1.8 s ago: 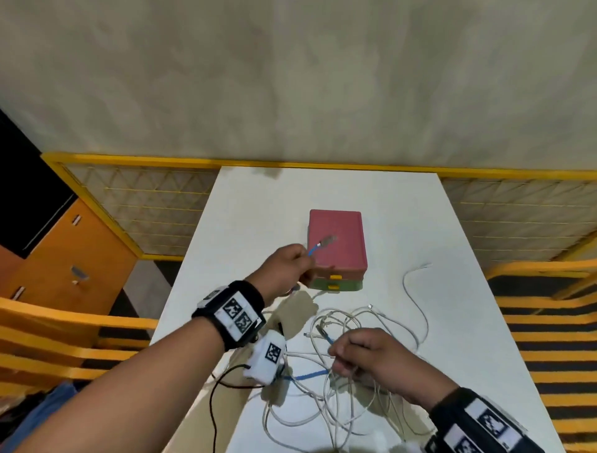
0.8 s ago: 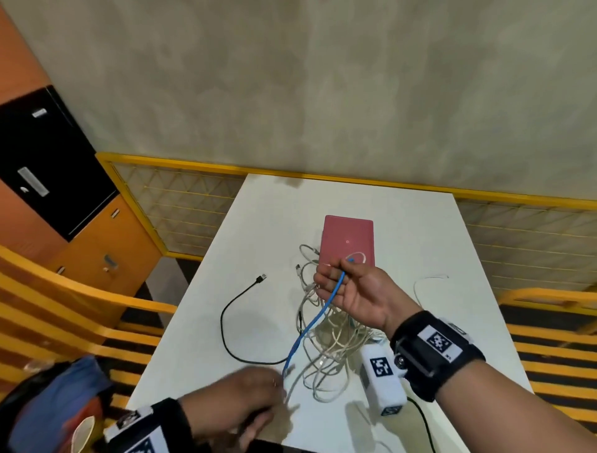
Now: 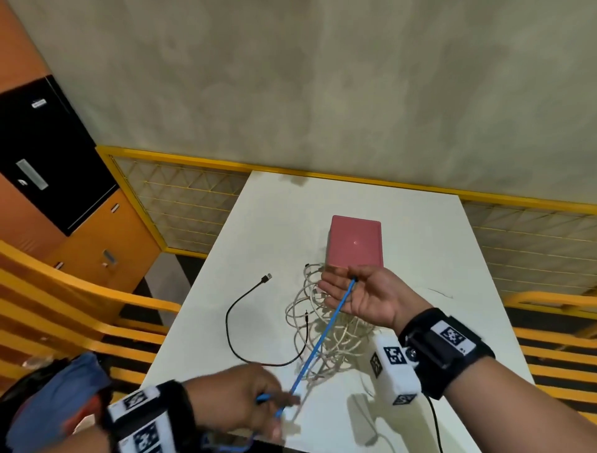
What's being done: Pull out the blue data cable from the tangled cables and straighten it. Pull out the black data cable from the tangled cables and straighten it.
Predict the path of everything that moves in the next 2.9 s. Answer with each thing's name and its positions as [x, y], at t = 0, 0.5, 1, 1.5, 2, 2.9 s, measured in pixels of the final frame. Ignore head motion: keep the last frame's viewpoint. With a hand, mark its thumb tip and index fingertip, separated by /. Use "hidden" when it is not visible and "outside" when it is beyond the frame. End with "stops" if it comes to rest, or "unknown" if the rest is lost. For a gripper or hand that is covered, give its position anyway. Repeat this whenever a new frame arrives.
blue data cable: [323, 336] [328, 352] [317, 353] [332, 369] [346, 420] [268, 390]
black data cable: [233, 350] [233, 350] [233, 350] [233, 350] [233, 350] [226, 313]
left hand: [286, 426]/[266, 416] [352, 299]/[339, 302] [305, 429]/[289, 419] [340, 310]/[335, 314] [333, 432]/[333, 427] [286, 319]/[303, 344]
right hand: [345, 272]/[331, 271] [337, 284]/[317, 285] [329, 302]/[320, 308] [326, 304]/[323, 303] [365, 284]/[357, 282] [302, 308]/[298, 309]

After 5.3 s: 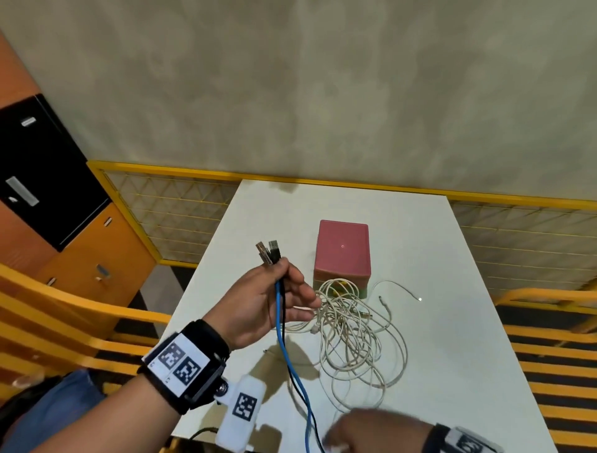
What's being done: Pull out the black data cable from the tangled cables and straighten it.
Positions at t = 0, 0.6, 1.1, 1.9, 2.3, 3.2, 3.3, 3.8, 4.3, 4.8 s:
blue data cable: [287, 364] [244, 328] [263, 322] [297, 322] [272, 372] [286, 362] [268, 388] [291, 355] [258, 439] [306, 382]
black data cable: [288, 369] [259, 357] [250, 320] [307, 342] [300, 378] [307, 377] [307, 394] [298, 441] [298, 439] [325, 293]
white data cable: [345, 332] [331, 303] [294, 290] [320, 281] [319, 296] [327, 326] [335, 318] [325, 337] [344, 346] [339, 365]
left hand: [284, 258]/[301, 281] [234, 247]/[260, 255] [264, 249]/[278, 250] [296, 233]/[320, 241] [292, 299]/[298, 320] [332, 313]/[326, 310] [319, 349]/[317, 346] [336, 295]/[334, 292] [319, 423]/[317, 415] [352, 327]/[345, 320]
right hand: [332, 426]/[324, 426] [281, 325]/[279, 323] [299, 280]/[301, 280] [338, 286]/[324, 309] [324, 269]/[315, 269] [338, 277]/[321, 283] [346, 276]/[333, 278] [332, 287]/[324, 286] [352, 300]/[341, 295] [337, 307]/[323, 306]

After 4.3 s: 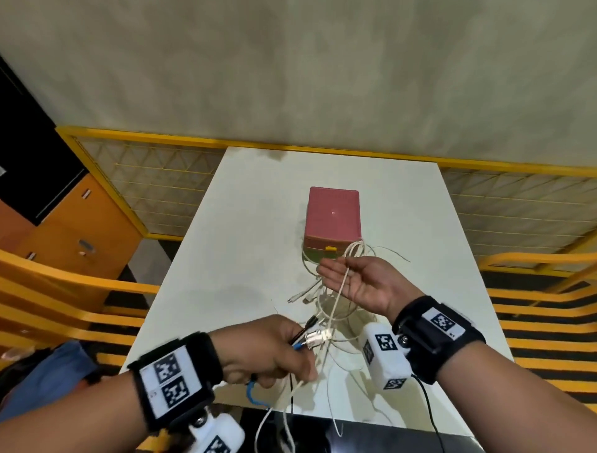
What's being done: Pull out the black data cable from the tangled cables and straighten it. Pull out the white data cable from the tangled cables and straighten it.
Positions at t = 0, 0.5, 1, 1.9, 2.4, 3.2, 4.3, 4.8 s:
blue data cable: [252, 394] [298, 341] [244, 394] [250, 308] [260, 293] [294, 295] [232, 359] [278, 357]
black data cable: [291, 392] [316, 255] [290, 394] [279, 309] [271, 315] [306, 323] [238, 322] [288, 356]
white data cable: [336, 304] [330, 322] [330, 373] [263, 321] [264, 307] [284, 316] hidden hidden
white data cable: hidden hidden [318, 275] [338, 256] [311, 229] [302, 257] [342, 274] [343, 268]
left hand: [312, 377]/[309, 370] [343, 289]/[337, 283] [299, 380]/[301, 369] [262, 244]/[278, 268] [257, 221]/[278, 228] [299, 218]/[328, 234] [257, 280]/[261, 316] [336, 287]/[333, 290]
right hand: [343, 264]/[332, 260] [328, 270]/[314, 270] [351, 255]/[343, 258] [291, 254]/[290, 258] [310, 233]/[309, 242] [305, 264]/[292, 259] [354, 230]/[341, 233] [343, 226]/[316, 235]

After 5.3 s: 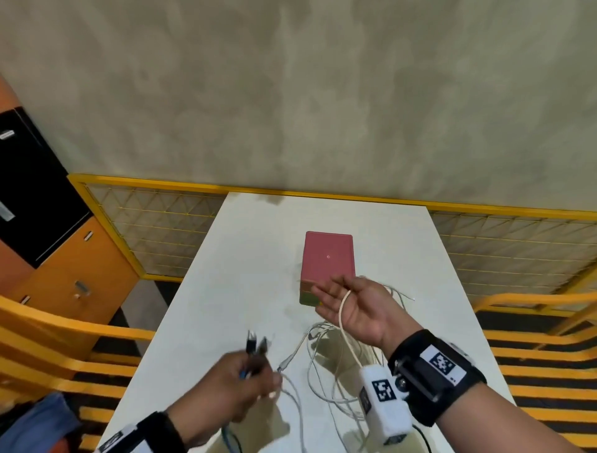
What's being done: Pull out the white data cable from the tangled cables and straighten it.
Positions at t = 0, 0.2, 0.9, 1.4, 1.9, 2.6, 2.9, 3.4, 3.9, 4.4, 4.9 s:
blue data cable: [227, 434] [267, 403] [257, 393] [244, 395] [234, 391] [248, 350] [281, 339] [288, 344] [256, 416] [282, 369] [236, 439]
black data cable: [250, 347] [271, 398] [270, 363] [256, 404] [245, 400] [249, 376] [279, 362] [286, 366] [266, 342] [297, 273] [278, 360]
white data cable: hidden hidden hidden [272, 423] [264, 418] [256, 367] [287, 343] [297, 361] hidden hidden hidden
white data cable: [343, 327] [324, 353] [338, 340] [328, 423] [278, 409] [254, 354] [286, 318] [294, 335] hidden hidden hidden
white data cable: hidden hidden [335, 357] [335, 357] [335, 357] [303, 350] [298, 284] [322, 326] [337, 300] [321, 348] [345, 323]
left hand: [289, 378]/[273, 384] [317, 324]/[311, 326] [292, 405]/[282, 408] [262, 301]/[280, 306] [246, 295]/[266, 299] [256, 273]/[276, 274] [294, 264]/[312, 263] [291, 259]/[316, 262] [296, 337]/[281, 382] [333, 295]/[330, 298] [308, 414]/[296, 413]
right hand: [342, 280]/[333, 281] [319, 291]/[302, 295] [362, 262]/[357, 264] [349, 449]/outside [323, 435]/[317, 430] [305, 324]/[302, 329] [306, 274]/[304, 272] [327, 286]/[323, 301] [334, 280]/[326, 284] [329, 283]/[306, 285] [352, 274]/[345, 273]

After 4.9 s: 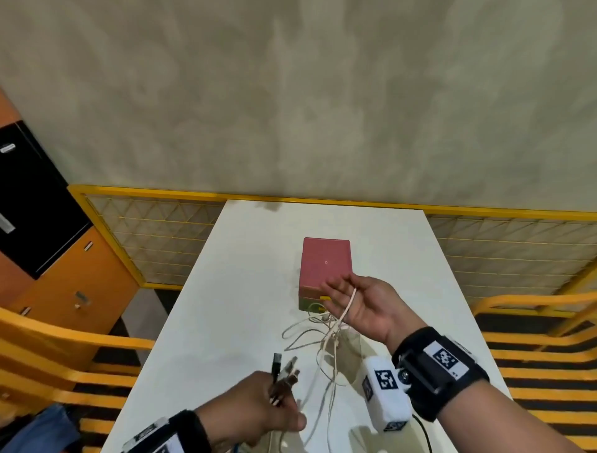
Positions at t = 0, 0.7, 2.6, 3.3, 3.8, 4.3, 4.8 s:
blue data cable: [235, 447] [247, 379] hidden [281, 356] [318, 353] [322, 351] [307, 353]
black data cable: [276, 367] [250, 402] hidden [293, 367] [324, 363] [313, 363] [301, 364]
white data cable: [336, 329] [308, 335] hidden [321, 292] [354, 334] [353, 355] [333, 375]
white data cable: [378, 305] [378, 305] [378, 305] [339, 300] [414, 253] [401, 276] [370, 316]
left hand: [307, 420]/[294, 420] [296, 298]/[281, 292] unknown
right hand: [349, 280]/[341, 279] [322, 319]/[308, 318] unknown

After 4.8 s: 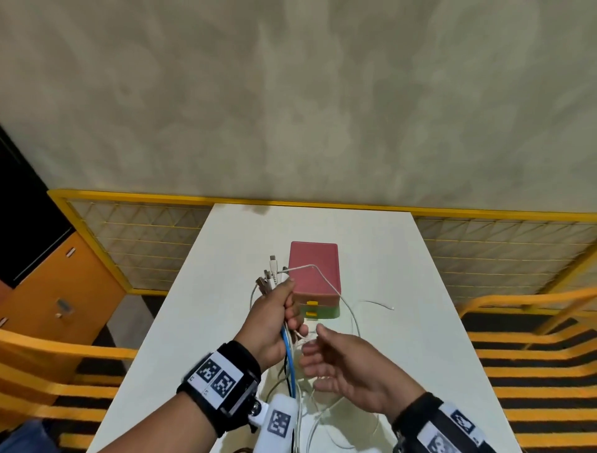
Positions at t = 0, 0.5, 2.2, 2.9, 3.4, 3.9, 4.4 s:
blue data cable: [290, 362] [223, 435] outside [234, 417] [240, 395] [253, 369] [295, 358]
black data cable: [285, 374] hidden outside [246, 438] [249, 414] [257, 394] hidden
white data cable: hidden hidden hidden [256, 437] [258, 419] [266, 391] [304, 358]
white data cable: hidden hidden hidden [293, 420] [292, 418] [282, 413] [307, 363]
white data cable: [300, 397] [305, 406] [291, 447] [322, 434] [323, 426] [309, 425] [310, 390]
white data cable: [322, 346] [347, 315] [337, 334] [302, 399] [299, 388] [300, 375] [347, 349]
white data cable: hidden hidden hidden [335, 353] [335, 353] [332, 349] [352, 307]
left hand: [295, 278]/[288, 304] [281, 371]/[260, 403] [303, 425]/[300, 424] [263, 318]/[269, 331] [264, 287]/[268, 318] [277, 285]/[293, 300] [315, 286]/[343, 310]
right hand: [314, 328]/[304, 352] [363, 277]/[368, 279] [347, 280]/[342, 279] unknown

